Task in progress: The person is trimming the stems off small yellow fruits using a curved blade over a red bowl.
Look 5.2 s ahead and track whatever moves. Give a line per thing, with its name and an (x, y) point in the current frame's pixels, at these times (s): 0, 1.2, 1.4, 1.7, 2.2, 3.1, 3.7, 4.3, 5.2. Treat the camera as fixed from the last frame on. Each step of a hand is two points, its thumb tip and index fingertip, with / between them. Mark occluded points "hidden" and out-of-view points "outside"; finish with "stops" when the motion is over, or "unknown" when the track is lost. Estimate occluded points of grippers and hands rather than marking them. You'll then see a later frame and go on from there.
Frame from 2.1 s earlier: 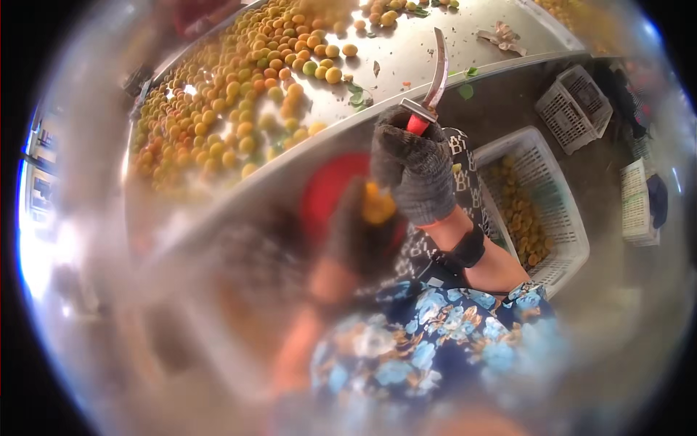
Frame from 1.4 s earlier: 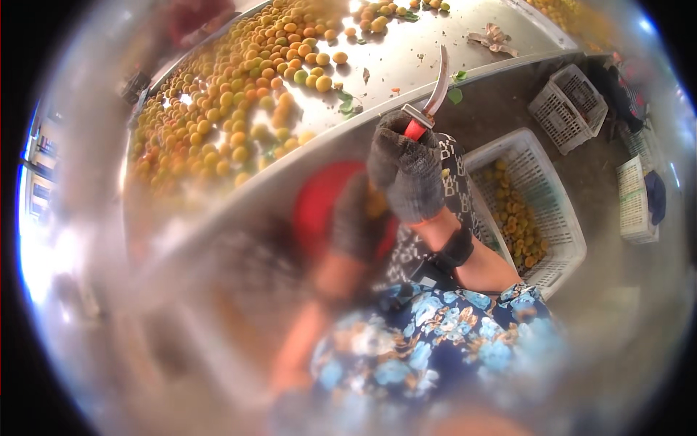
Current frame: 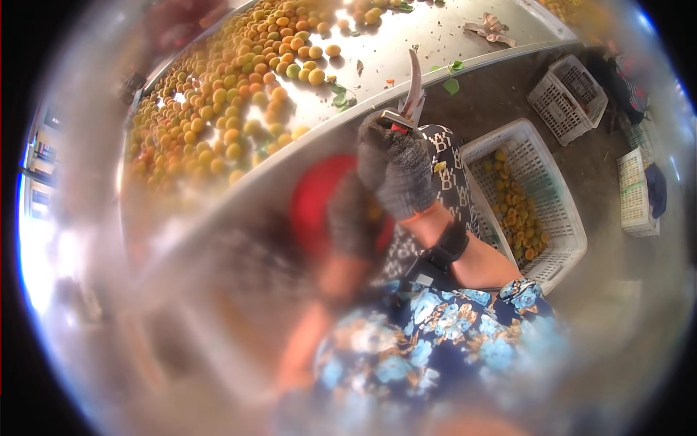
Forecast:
curved knife with red handle: (406, 114) (329, 190) (341, 172) (411, 122) (399, 122) (428, 116) (425, 132) (423, 133) (411, 152)
small yellow-orange fruit: hidden hidden hidden (358, 193) (361, 209) (354, 198) (369, 208) (367, 212) (370, 224)
left hand: (376, 195)/(366, 182) (355, 190)/(368, 190) (352, 188)/(365, 188) (343, 185)/(358, 184) (339, 182)/(356, 181) (334, 177)/(363, 186) (348, 174)/(366, 179) (340, 187)/(363, 187) (349, 190)/(357, 182)
right hand: (369, 135)/(371, 126) (315, 211)/(318, 196) (344, 167)/(342, 163) (370, 129)/(373, 129) (362, 136)/(361, 144) (371, 130)/(375, 132) (363, 154)/(363, 147) (358, 162)/(358, 152) (359, 190)/(341, 163)

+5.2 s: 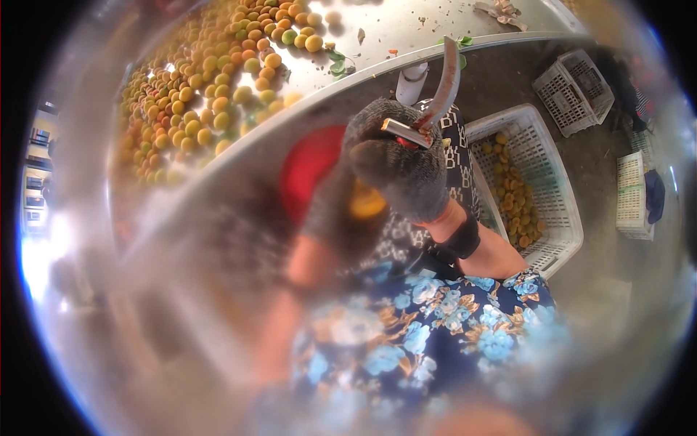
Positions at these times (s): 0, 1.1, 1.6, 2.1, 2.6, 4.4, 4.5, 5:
curved knife with red handle: (420, 123) (381, 118) (424, 93) (402, 96) (410, 97) (330, 174) (382, 119) (388, 108)
small yellow-orange fruit: (367, 201) (361, 207) (359, 182) (357, 199) (359, 191) hidden (352, 202) (345, 198)
left hand: (346, 162)/(355, 155) (366, 195)/(368, 176) (375, 184)/(371, 169) (353, 172)/(356, 179) (343, 159)/(355, 168) (355, 174)/(365, 162) (357, 173)/(366, 163) (335, 166)/(354, 164)
right hand: (359, 162)/(341, 131) (341, 157)/(334, 146) (378, 97)/(379, 106) (371, 107)/(371, 113) (377, 111)/(374, 113) (308, 187)/(315, 184) (331, 139)/(335, 140) (350, 121)/(354, 122)

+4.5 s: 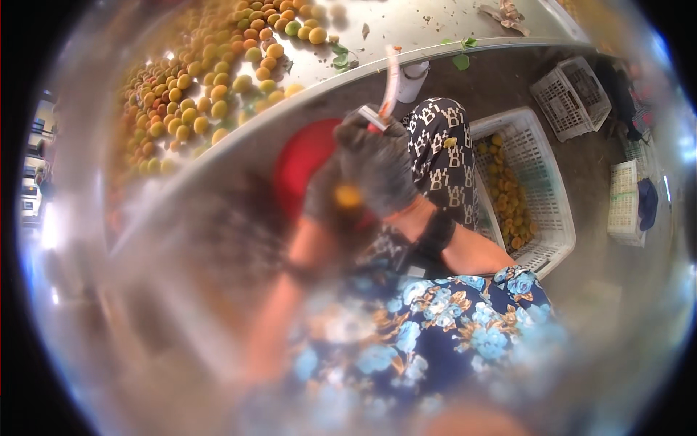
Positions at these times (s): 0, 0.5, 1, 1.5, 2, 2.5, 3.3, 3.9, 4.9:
curved knife with red handle: (382, 113) (388, 103) (394, 97) (355, 131) (414, 94) (343, 159) (385, 123) (393, 141) (379, 137)
small yellow-orange fruit: (347, 195) (341, 190) (346, 181) (345, 203) (350, 195) (337, 193) (250, 217) hidden hidden
left hand: (355, 166)/(363, 157) (333, 158)/(351, 158) (318, 146)/(353, 143) (361, 175)/(366, 161) (355, 172)/(367, 174) (320, 159)/(346, 162) (226, 202)/(251, 197) (310, 180)/(309, 171) (354, 176)/(354, 171)
right hand: (330, 131)/(334, 132) (350, 114)/(353, 115) (359, 105)/(353, 110) (312, 161)/(320, 154) (380, 102)/(376, 105) (331, 177)/(334, 155) (364, 138)/(367, 139) (371, 156)/(373, 156) (348, 151)/(352, 149)

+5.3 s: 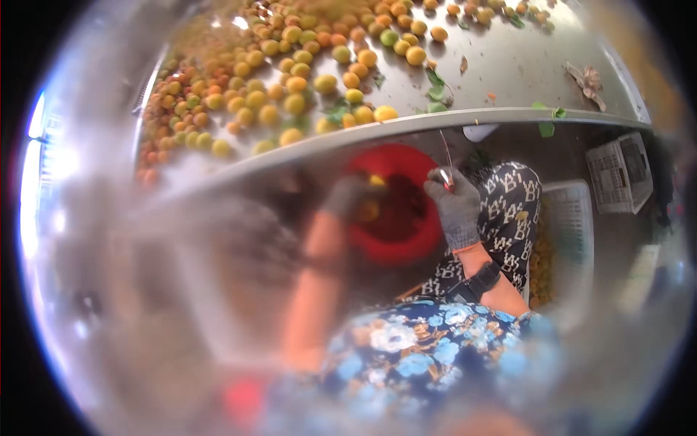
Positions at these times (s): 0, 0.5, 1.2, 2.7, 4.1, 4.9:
curved knife with red handle: (449, 174) (422, 176) (413, 181) (403, 189) (389, 192) (386, 179)
left hand: (347, 180)/(353, 160) (162, 236)/(160, 228) (252, 110)/(243, 97) (380, 182)/(377, 144) (348, 168)/(365, 150) (357, 157)/(383, 166)
right hand: (428, 185)/(432, 178) (402, 191)/(404, 186) (391, 200)/(393, 194) (391, 206)/(397, 184) (381, 216)/(387, 190) (376, 204)/(382, 184)

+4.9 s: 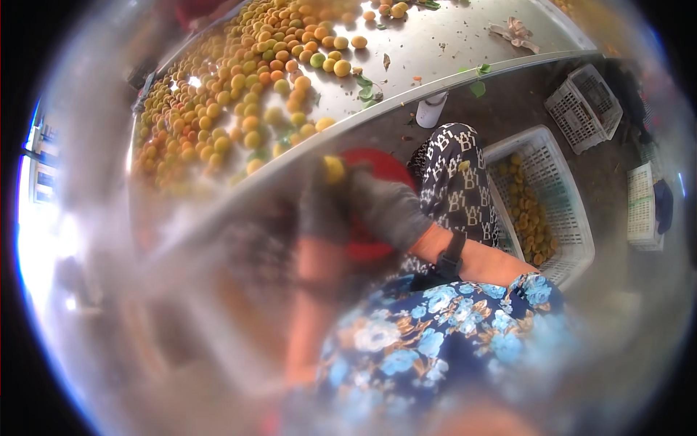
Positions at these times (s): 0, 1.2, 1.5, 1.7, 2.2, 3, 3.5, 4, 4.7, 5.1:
curved knife with red handle: (351, 174) (360, 165) (383, 158) (404, 149) (424, 119) (425, 123) (419, 115) (386, 150) (348, 198) (379, 164)
small yellow fruit: (332, 170) (353, 186) (358, 191) (356, 182) (357, 211) (389, 211) (380, 214) (371, 217) (361, 212) (357, 210)
left hand: (317, 158)/(344, 163) (353, 188)/(358, 181) (334, 181)/(348, 176) (315, 184)/(341, 178) (334, 188)/(358, 185) (377, 185)/(386, 186) (362, 180)/(370, 182) (364, 196)/(375, 197) (337, 187)/(360, 189) (339, 194)/(353, 200)
right hand: (347, 198)/(350, 181) (361, 199)/(348, 176) (369, 192)/(359, 172) (384, 182)/(373, 163) (383, 147)/(381, 139) (379, 130)/(386, 125) (392, 122)/(391, 126) (350, 168)/(349, 156) (352, 204)/(351, 191) (370, 175)/(372, 174)

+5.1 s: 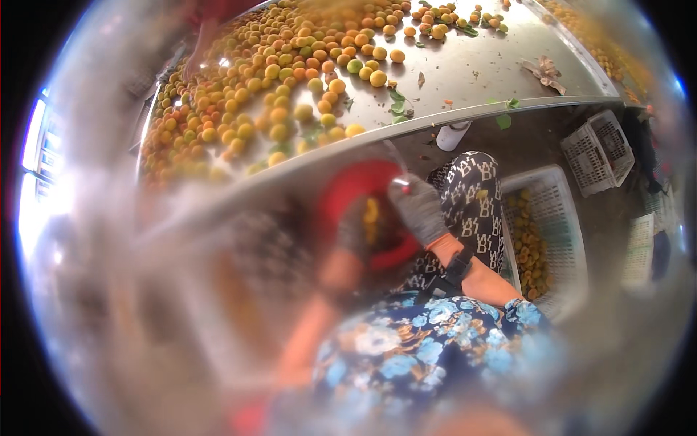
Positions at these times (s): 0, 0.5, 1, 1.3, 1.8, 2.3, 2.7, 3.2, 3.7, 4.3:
curved knife with red handle: (403, 178) (410, 182) (395, 190) (396, 194) (402, 190) (401, 188) (383, 217) (390, 219) (398, 191) (384, 208)
small yellow-green fruit: hidden hidden hidden (270, 133) (315, 184) (343, 196) (344, 200) (348, 200) (344, 194) (352, 190)
left hand: (357, 200)/(369, 209) (280, 168)/(278, 162) (278, 139)/(268, 129) (273, 140)/(267, 123) (312, 188)/(311, 164) (351, 210)/(341, 176) (366, 216)/(350, 179) (365, 213)/(351, 186) (361, 203)/(344, 185) (347, 196)/(356, 173)
right hand: (392, 187)/(394, 186) (396, 191)/(397, 189) (381, 203)/(382, 197) (382, 207)/(384, 202) (388, 204)/(390, 197) (380, 210)/(384, 198) (378, 238)/(383, 224) (390, 236)/(398, 224) (393, 201)/(403, 195) (377, 221)/(379, 206)

